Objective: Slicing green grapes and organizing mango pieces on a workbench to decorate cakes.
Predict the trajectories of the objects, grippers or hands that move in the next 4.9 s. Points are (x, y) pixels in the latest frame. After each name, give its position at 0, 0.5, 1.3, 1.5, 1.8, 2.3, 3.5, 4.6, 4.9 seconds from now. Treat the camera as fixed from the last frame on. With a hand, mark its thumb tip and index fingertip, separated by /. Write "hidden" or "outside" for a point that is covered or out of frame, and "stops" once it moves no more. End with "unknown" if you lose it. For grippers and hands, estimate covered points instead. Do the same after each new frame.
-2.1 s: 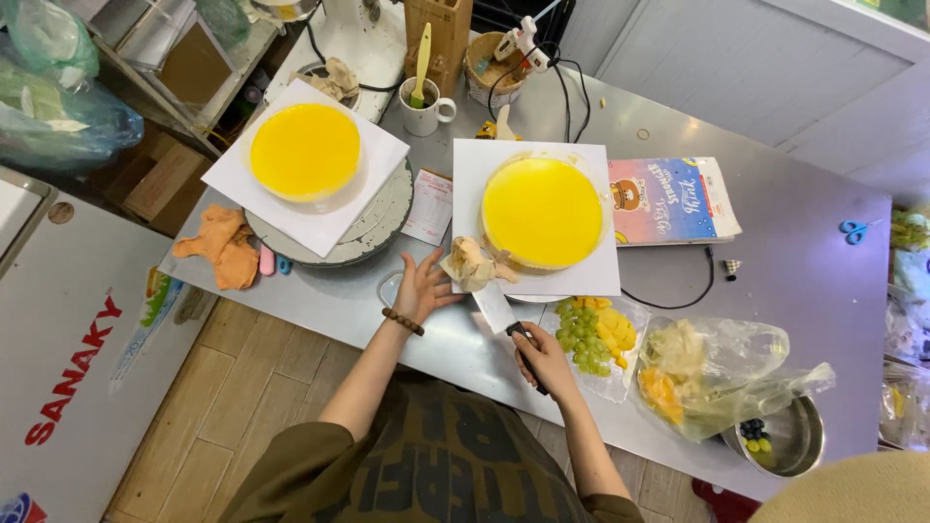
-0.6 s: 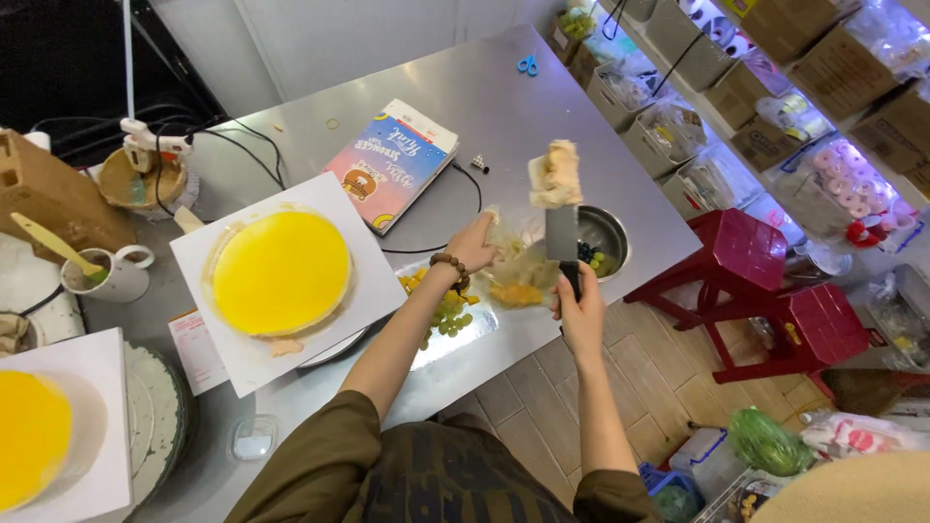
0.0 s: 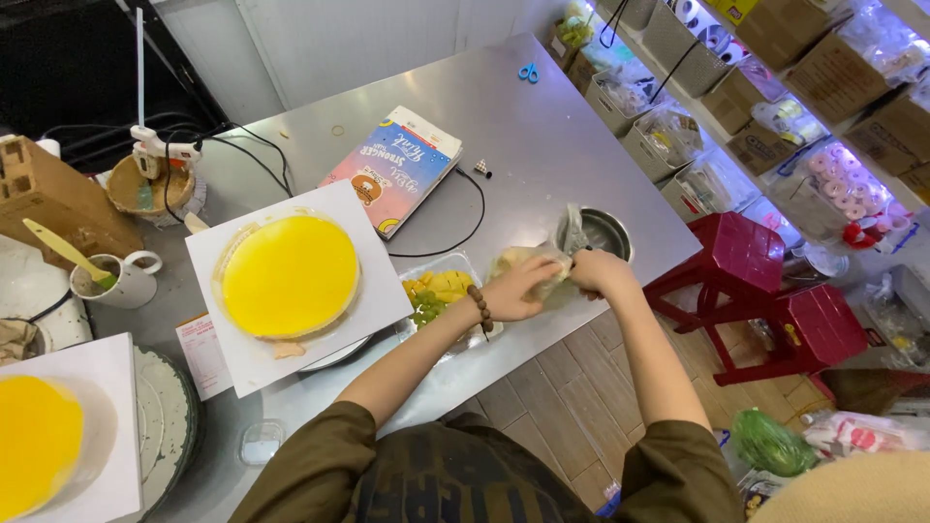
black-handled knife: (570, 266) (565, 261) (467, 336) (379, 346) (314, 353) (294, 339) (308, 341) (426, 319) (588, 246)
small cake scrap: (289, 350) (289, 350) (289, 350) (289, 350) (289, 350) (289, 350) (289, 350) (375, 298) (568, 198)
left hand: (539, 306)/(564, 266) (526, 258)/(525, 255) (423, 384)/(428, 379) (276, 380)/(273, 374) (207, 385)/(228, 359) (218, 386)/(243, 361) (226, 391)/(245, 364) (293, 394)/(316, 378) (472, 282)/(451, 260)
right hand: (572, 277)/(581, 295) (575, 272)/(571, 264) (503, 366)/(497, 351) (409, 355)/(388, 347) (355, 357)/(329, 349) (350, 348)/(327, 339) (358, 347)/(339, 336) (455, 344)/(438, 326) (588, 285)/(592, 268)

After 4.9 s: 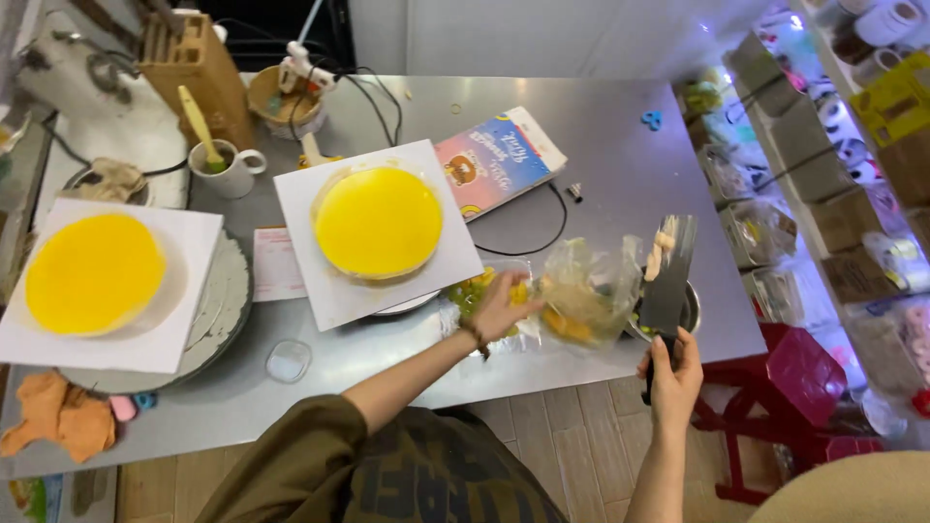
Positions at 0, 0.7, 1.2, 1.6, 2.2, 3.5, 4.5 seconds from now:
black-handled knife: (664, 302) (598, 326) (591, 363) (567, 383) (599, 417) (429, 391) (366, 359)
yellow cake on clean white board: (94, 273) (94, 273) (94, 273) (94, 273) (94, 273) (94, 273) (122, 318)
clear plastic bag of scraps: (587, 292) (583, 295) (575, 316) (572, 322) (581, 309) (570, 319) (570, 319)
small cake scrap: (660, 251) (584, 289) (563, 322) hidden hidden hidden hidden
left hand: (539, 302)/(522, 276) (572, 292)/(558, 282) (519, 283)/(528, 289) (568, 356)/(559, 362) (568, 325)/(560, 333) (204, 406)/(204, 399) (71, 418)/(128, 398)
right hand: (654, 339)/(662, 324) (596, 351)/(607, 348) (590, 373)/(594, 370) (567, 381)/(567, 382) (615, 450)/(611, 433) (448, 402)/(446, 394) (343, 367)/(350, 352)

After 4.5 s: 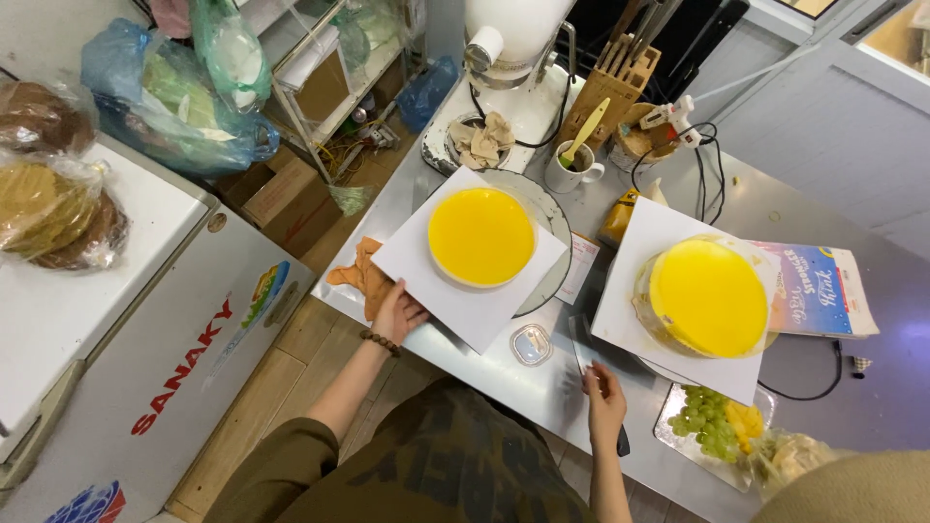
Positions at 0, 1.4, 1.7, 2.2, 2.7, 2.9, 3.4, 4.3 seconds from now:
yellow cake on smeared white board: (708, 298) (721, 278) (727, 270) (727, 270) (724, 271) (719, 273) (718, 275) (722, 283)
beige paper napkin: hidden hidden (624, 195) (717, 364) (685, 320) (678, 334) (783, 339) (663, 349)
left hand: (401, 280)/(417, 285) (565, 355)/(565, 341) (634, 217)/(631, 221) (710, 421)/(720, 408) (650, 332)/(655, 302) (648, 335)/(652, 307) (651, 356)/(660, 328) (648, 355)/(644, 314)
right hand: (589, 376)/(593, 365) (654, 333)/(639, 333) (675, 403)/(664, 385) (701, 385)/(685, 401) (695, 331)/(696, 303) (692, 346)/(686, 317) (785, 358)/(794, 348) (664, 367)/(659, 345)

